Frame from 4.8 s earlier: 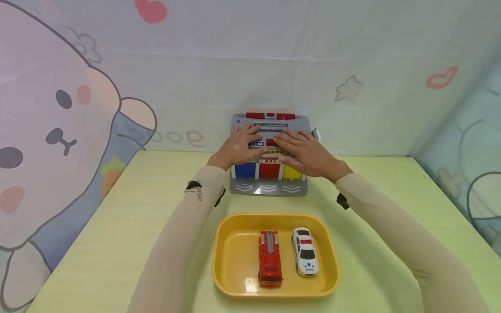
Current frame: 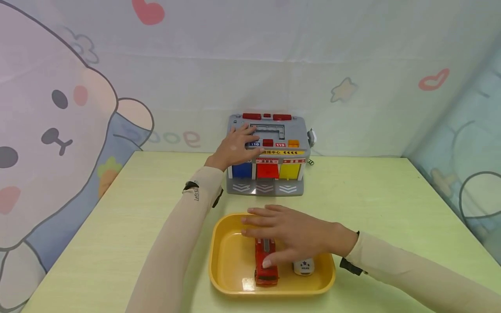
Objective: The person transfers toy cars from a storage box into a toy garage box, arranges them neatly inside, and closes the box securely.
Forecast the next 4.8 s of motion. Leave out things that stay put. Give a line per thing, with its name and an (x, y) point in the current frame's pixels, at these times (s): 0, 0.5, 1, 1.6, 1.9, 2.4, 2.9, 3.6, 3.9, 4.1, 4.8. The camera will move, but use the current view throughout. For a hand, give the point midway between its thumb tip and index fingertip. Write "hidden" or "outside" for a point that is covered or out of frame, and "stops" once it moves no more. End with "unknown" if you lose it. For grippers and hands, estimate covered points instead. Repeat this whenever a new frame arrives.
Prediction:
red toy fire truck: (266, 258) (266, 258) (266, 258) (265, 261) (265, 260) (266, 260) (265, 259) (264, 252) (267, 245) (271, 238) (284, 216)
right hand: (250, 241) (252, 254) (255, 263) (255, 267) (256, 267) (257, 267) (257, 267) (258, 258) (259, 252) (263, 247) (275, 222)

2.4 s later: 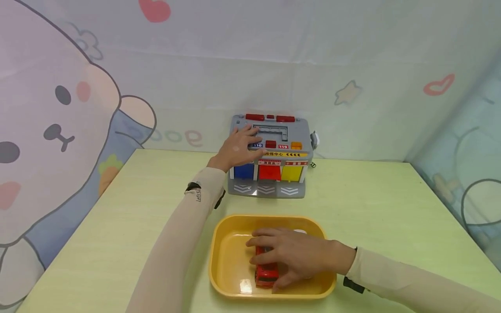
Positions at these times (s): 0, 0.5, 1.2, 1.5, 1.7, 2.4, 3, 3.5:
red toy fire truck: (266, 263) (265, 262) (265, 254) (268, 247) (272, 241) (286, 218) (295, 202) hidden
right hand: (257, 270) (257, 270) (258, 260) (260, 254) (264, 249) (276, 224) (284, 209) unknown

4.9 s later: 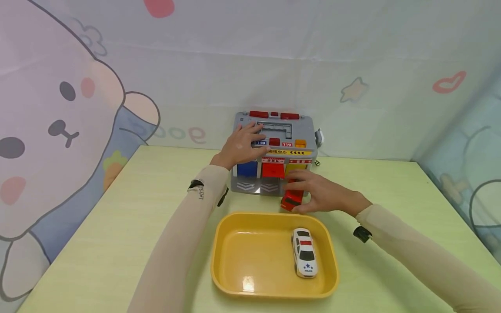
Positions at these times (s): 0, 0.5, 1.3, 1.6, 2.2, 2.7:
red toy fire truck: (293, 196) (289, 195) (279, 194) (277, 193) (272, 189) hidden
right hand: (284, 198) (280, 200) (271, 202) (268, 200) (264, 196) unknown

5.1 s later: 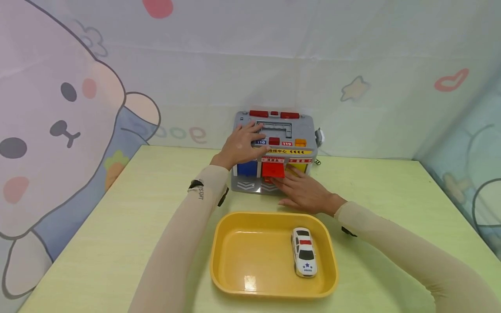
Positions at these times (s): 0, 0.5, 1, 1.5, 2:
right hand: (271, 189) (272, 189) (275, 189) (282, 187) unknown

